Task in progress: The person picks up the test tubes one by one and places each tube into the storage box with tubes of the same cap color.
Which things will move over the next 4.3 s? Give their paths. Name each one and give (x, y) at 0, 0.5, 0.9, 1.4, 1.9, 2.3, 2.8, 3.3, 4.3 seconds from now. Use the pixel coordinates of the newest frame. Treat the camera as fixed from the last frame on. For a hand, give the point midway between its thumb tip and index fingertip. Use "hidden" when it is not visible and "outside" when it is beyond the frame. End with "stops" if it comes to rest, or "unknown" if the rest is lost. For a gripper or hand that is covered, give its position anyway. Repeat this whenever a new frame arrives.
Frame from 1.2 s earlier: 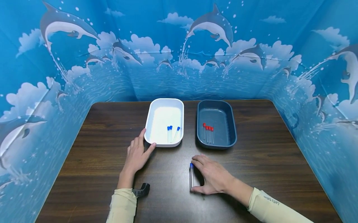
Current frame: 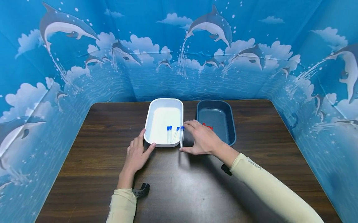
clear test tube with blue cap: (182, 137) (177, 131) (173, 130) (170, 130) (170, 131) (170, 132) (170, 132) (170, 133) hidden
right hand: (177, 138) (173, 130) (168, 129) (165, 130) (165, 131) (165, 132) stops

